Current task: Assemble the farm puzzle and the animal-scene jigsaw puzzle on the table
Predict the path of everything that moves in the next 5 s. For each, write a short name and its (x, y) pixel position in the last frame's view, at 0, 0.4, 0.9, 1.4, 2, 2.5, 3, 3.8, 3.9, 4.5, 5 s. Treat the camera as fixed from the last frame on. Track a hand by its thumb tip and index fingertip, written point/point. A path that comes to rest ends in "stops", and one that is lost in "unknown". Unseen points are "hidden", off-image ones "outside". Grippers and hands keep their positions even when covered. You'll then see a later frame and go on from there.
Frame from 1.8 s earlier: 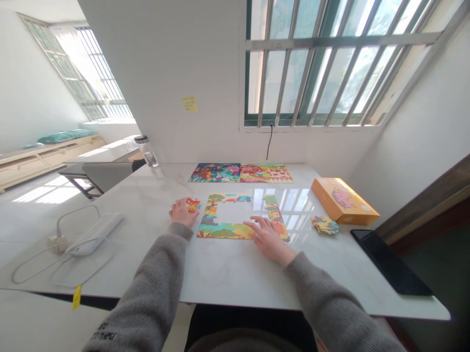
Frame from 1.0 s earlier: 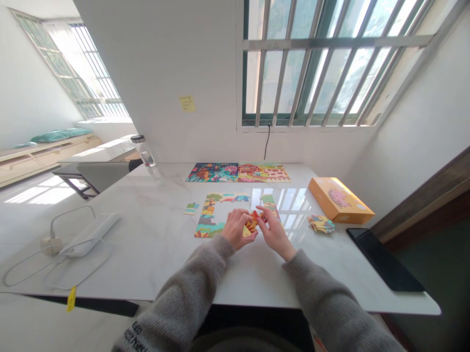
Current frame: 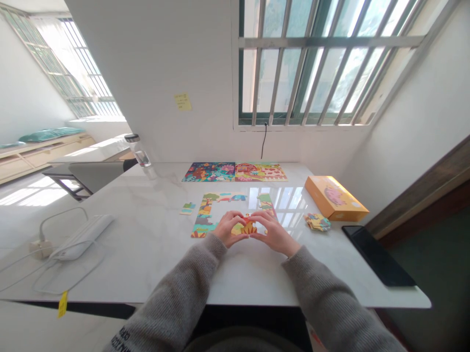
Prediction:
left hand: (249, 236)/(245, 226) (242, 231)/(245, 230) (243, 235)/(247, 233) (246, 238)/(250, 232) (248, 238)/(250, 233) (249, 238)/(250, 232) (249, 237)/(250, 232) (249, 238)/(250, 232) (249, 238)/(250, 232) (249, 238)/(251, 232) (211, 214)/(211, 206)
right hand: (251, 234)/(247, 220) (257, 232)/(253, 224) (257, 236)/(251, 231) (272, 230)/(266, 224) (270, 237)/(264, 231) (268, 237)/(262, 234) (267, 236)/(262, 233) (269, 242)/(260, 235) (269, 242)/(260, 236) (268, 239)/(260, 234) (262, 210)/(261, 201)

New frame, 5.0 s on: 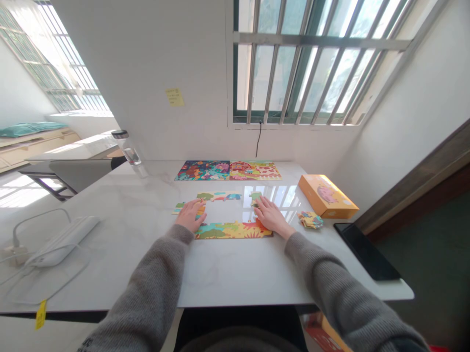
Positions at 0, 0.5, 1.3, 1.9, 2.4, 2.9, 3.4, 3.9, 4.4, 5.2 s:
green and teal puzzle piece: (179, 207) (179, 207) (182, 208) (181, 210) (196, 213) (231, 220) (246, 212) (245, 212) (242, 216) (247, 196)
left hand: (204, 214)/(205, 205) (204, 217)/(204, 207) (186, 212)/(182, 206) (185, 213)/(179, 207) (199, 217)/(197, 210) (225, 230)/(225, 224) (239, 215)/(242, 213) (239, 222)/(241, 211) (235, 221)/(239, 208) (228, 217)/(231, 209)
right hand: (257, 209)/(255, 200) (254, 209)/(255, 199) (235, 201)/(233, 195) (234, 202)/(234, 193) (234, 211)/(229, 200) (242, 215)/(235, 209) (249, 211)/(245, 202) (249, 214)/(245, 203) (248, 220)/(242, 211) (249, 197)/(244, 194)

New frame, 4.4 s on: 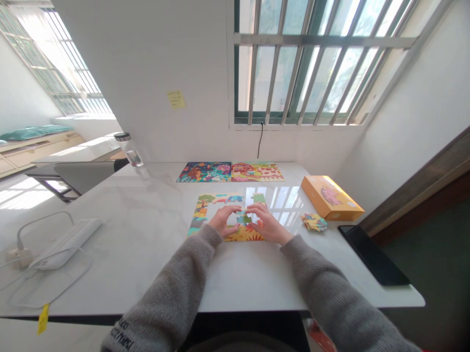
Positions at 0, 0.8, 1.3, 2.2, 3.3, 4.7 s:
green and teal puzzle piece: (245, 219) (249, 198) stops
left hand: (237, 223)/(241, 210) (230, 219)/(233, 211) (231, 220)/(234, 213) (240, 217)/(243, 208) (250, 206)/(251, 197) (217, 206)/(220, 199)
right hand: (250, 222)/(245, 213) (252, 199)/(246, 196) (252, 200)/(246, 196) (259, 204)/(256, 200) (258, 204)/(255, 201) (254, 210)/(253, 200)

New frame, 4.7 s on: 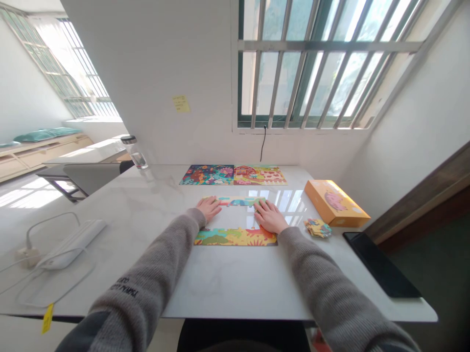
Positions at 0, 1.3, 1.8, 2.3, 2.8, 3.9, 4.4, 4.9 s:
stack of loose puzzle pieces: (318, 229) (318, 229) (318, 229) (318, 229) (318, 226) (296, 217) (291, 214) (289, 213)
left hand: (219, 208)/(222, 202) (203, 210)/(206, 204) (209, 212)/(213, 206) (210, 213)/(213, 206) (211, 214)/(214, 207) stops
right hand: (257, 214)/(255, 204) (261, 224)/(258, 213) (270, 224)/(265, 215) (286, 221)/(282, 210) (305, 230)/(300, 224) (305, 229)/(307, 214) (296, 219)/(293, 211) (289, 214)/(287, 212)

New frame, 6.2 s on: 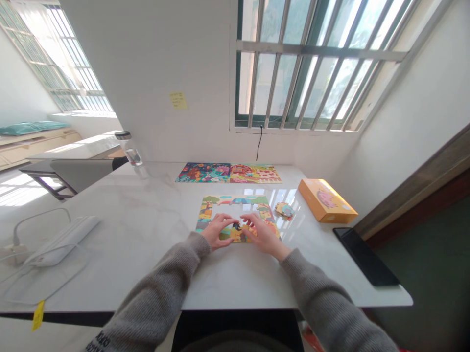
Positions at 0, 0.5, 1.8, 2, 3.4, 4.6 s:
yellow puzzle piece with dark bird: (238, 229) (239, 224) (247, 219) (247, 218) (230, 222) (231, 221)
left hand: (232, 239)/(239, 223) (231, 232)/(235, 214) (215, 221)/(218, 213) (207, 217)/(211, 214) (224, 232)/(230, 228) (223, 234)/(231, 228)
right hand: (244, 230)/(239, 220) (244, 225)/(242, 215) (251, 226)/(249, 217) (252, 226)/(250, 217) (235, 224)/(231, 222) (240, 230)/(231, 228)

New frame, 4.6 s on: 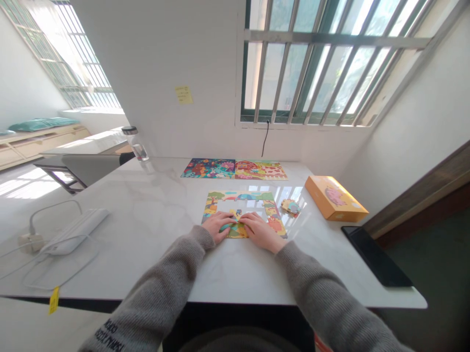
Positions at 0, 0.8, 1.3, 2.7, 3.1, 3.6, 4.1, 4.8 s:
puzzle piece with gray patch: (291, 205) (291, 205) (292, 206) (245, 231) (243, 226) (239, 223) (239, 229) (220, 220)
left hand: (228, 229)/(236, 223) (228, 227)/(235, 223) (227, 225)/(234, 222) (235, 238)/(243, 221) (232, 223)/(235, 210) (231, 229)/(234, 213) (215, 216)/(220, 209) (205, 218)/(212, 220)
right hand: (246, 225)/(236, 224) (260, 213)/(254, 212) (290, 210)/(290, 207) (249, 223)/(244, 209) (249, 222)/(244, 212) (249, 224)/(244, 212) (246, 231)/(242, 218) (228, 222)/(222, 213)

